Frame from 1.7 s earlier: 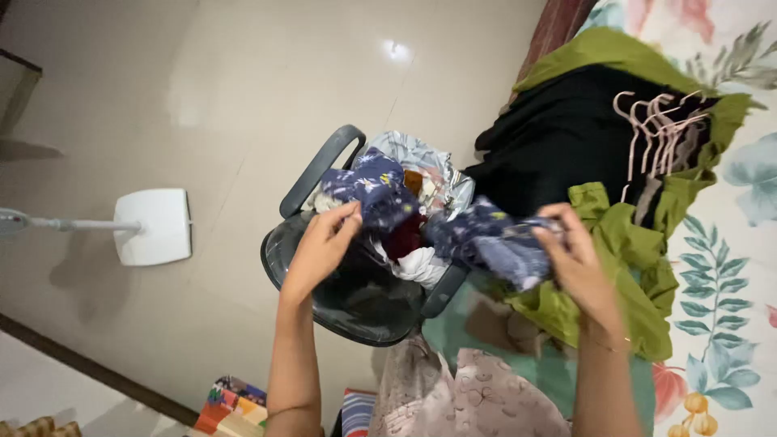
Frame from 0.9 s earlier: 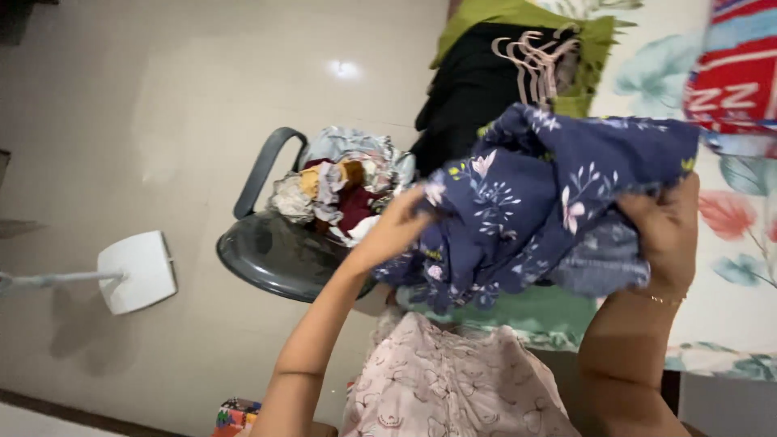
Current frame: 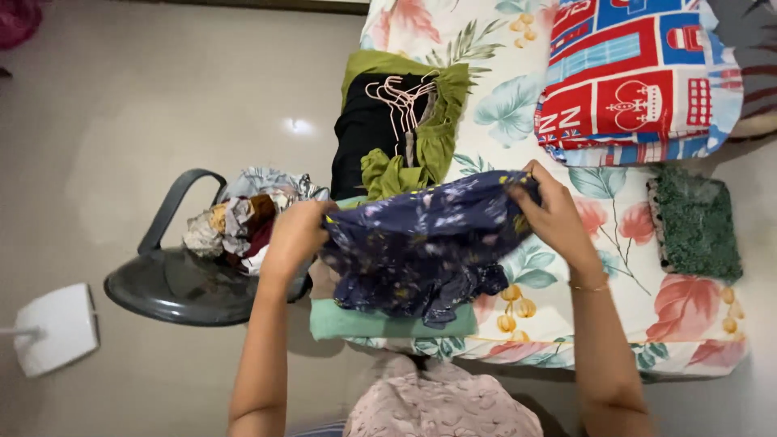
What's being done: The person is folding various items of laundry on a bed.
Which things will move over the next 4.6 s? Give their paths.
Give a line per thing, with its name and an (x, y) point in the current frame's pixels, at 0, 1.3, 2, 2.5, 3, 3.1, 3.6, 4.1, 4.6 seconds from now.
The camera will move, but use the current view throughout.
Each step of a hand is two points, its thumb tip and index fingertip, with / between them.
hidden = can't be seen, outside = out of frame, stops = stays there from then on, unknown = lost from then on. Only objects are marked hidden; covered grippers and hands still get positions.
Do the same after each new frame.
navy floral pants: (431, 225) (553, 243) (612, 221) (657, 200) (673, 210) (668, 214) (609, 228) (641, 220) (670, 214)
left hand: (319, 233)/(337, 207) (482, 262)/(496, 248) (572, 238)/(562, 238) (602, 194)/(594, 181) (585, 201)/(594, 189) (585, 209)/(594, 198) (585, 226)/(582, 223) (631, 238)/(624, 217) (666, 221)/(654, 191)
right hand: (517, 184)/(525, 186) (619, 274)/(625, 270) (671, 227)/(678, 224) (725, 203)/(718, 186) (759, 216)/(757, 203) (755, 219)/(755, 207) (609, 235)/(612, 232) (632, 238)/(619, 227) (641, 239)/(646, 202)

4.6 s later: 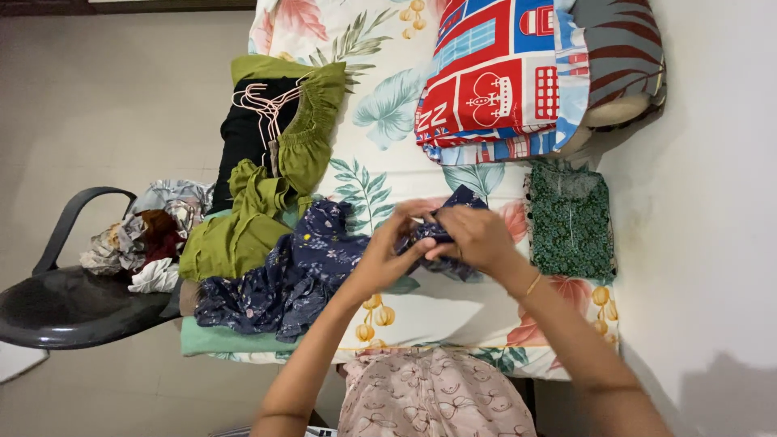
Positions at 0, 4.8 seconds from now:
navy floral pants: (452, 231) (618, 165)
left hand: (432, 241)/(430, 208) (391, 230)/(392, 231)

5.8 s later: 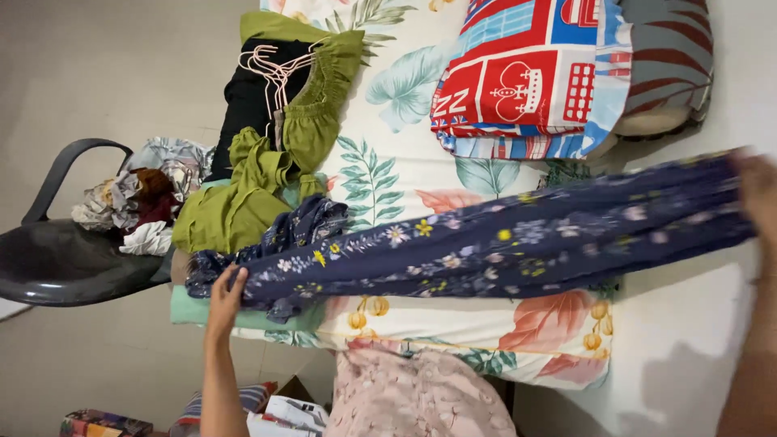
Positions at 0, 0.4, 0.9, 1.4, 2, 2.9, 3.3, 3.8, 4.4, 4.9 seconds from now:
navy floral pants: (498, 243) (446, 253) (446, 252) (434, 243) (432, 256) (442, 252) (452, 254) (442, 244) (437, 231) (425, 263)
left hand: (248, 274)/(248, 268) (282, 239)/(278, 239) (276, 217)/(273, 225) (283, 211)/(272, 218) (348, 264)/(362, 258) (302, 259)/(304, 267) (305, 277)/(298, 278) (280, 217)/(283, 219) (266, 267)/(265, 257) (287, 279)/(259, 284)

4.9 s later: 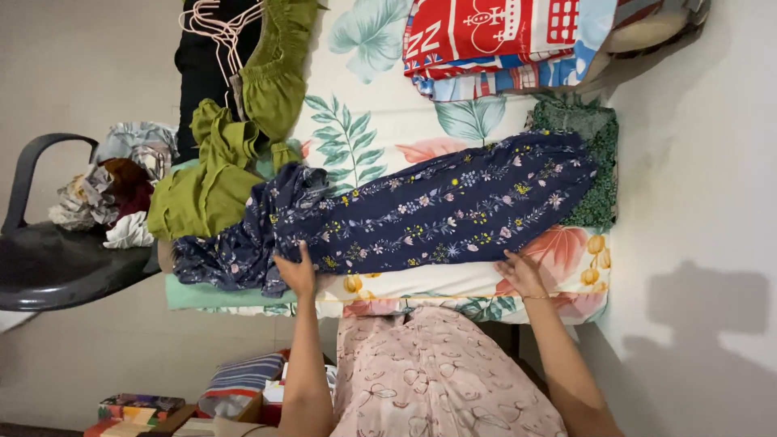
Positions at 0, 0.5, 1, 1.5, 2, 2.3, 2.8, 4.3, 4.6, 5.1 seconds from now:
navy floral pants: (437, 209) (432, 204) (474, 189) (478, 199) (478, 192) (490, 192) (400, 210) (631, 160) (620, 141) (614, 147)
left hand: (298, 240)/(271, 248) (301, 242)/(289, 232) (438, 212)/(413, 187) (373, 218)/(361, 217) (379, 196)/(362, 195) (382, 186)/(380, 189) (305, 185)/(295, 179) (538, 169)/(534, 158) (550, 185)/(540, 167) (551, 199)/(521, 180)
right hand: (508, 252)/(505, 250) (491, 201)/(488, 202) (482, 202)/(472, 201) (447, 220)/(460, 210) (423, 264)/(423, 223) (411, 253)/(424, 213) (352, 268)/(348, 239) (625, 181)/(614, 174) (615, 185)/(617, 176) (616, 200)/(632, 181)

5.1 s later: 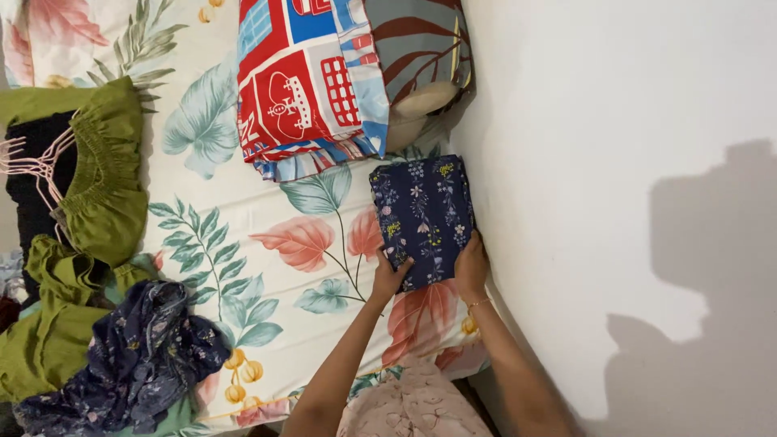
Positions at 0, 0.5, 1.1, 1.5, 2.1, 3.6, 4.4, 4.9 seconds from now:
navy floral pants: (422, 221) (416, 228) (359, 298) stops
navy floral top: (134, 362) (134, 362) (134, 362) (166, 354) (168, 352) (303, 288) (230, 311) (246, 300)
left hand: (411, 258)/(385, 242) (407, 260)/(383, 246) (201, 333)/(173, 325) (176, 319)/(150, 310) (66, 367)/(59, 342) (235, 349)/(248, 333) (49, 330)/(43, 325) (104, 416)/(89, 412)
right hand: (467, 248)/(475, 227) (461, 251)/(473, 230) (335, 312)/(335, 281) (245, 347)/(235, 322) (233, 304)/(237, 286) (365, 321)/(353, 308) (383, 291)/(379, 277) (386, 312)/(395, 297)

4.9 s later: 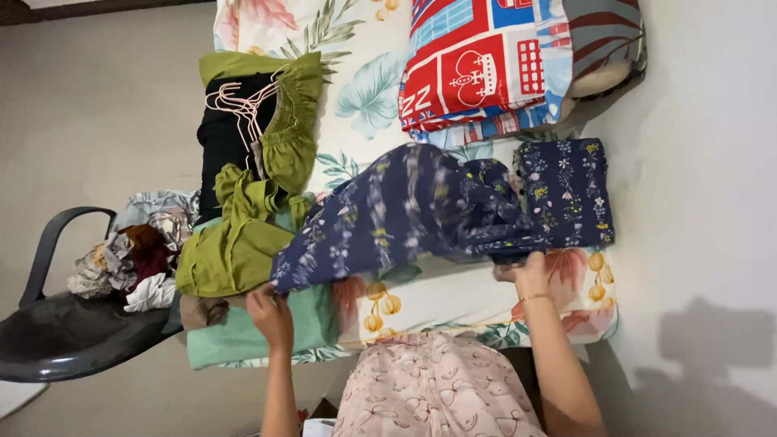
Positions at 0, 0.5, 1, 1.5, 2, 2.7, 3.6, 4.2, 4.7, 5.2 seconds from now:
navy floral top: (407, 216) (427, 229) (411, 225) (404, 226) (374, 237) (352, 259) (402, 216) (402, 269) stops
left hand: (279, 292)/(270, 285) (300, 295)/(294, 287) (317, 265)/(309, 256) (380, 233)/(387, 226) (332, 303)/(321, 287) (292, 315)/(284, 300) (276, 273)/(261, 266) (352, 287)/(347, 286) (367, 265)/(359, 259) (370, 279)/(368, 277)
right hand: (547, 229)/(554, 219) (531, 229)/(510, 216) (492, 213)/(468, 206) (450, 224)/(424, 223) (451, 255)/(451, 257) (410, 236)/(409, 205) (552, 208)/(552, 194) (511, 286)/(507, 275) (491, 276)/(488, 270) (491, 271)/(488, 264)

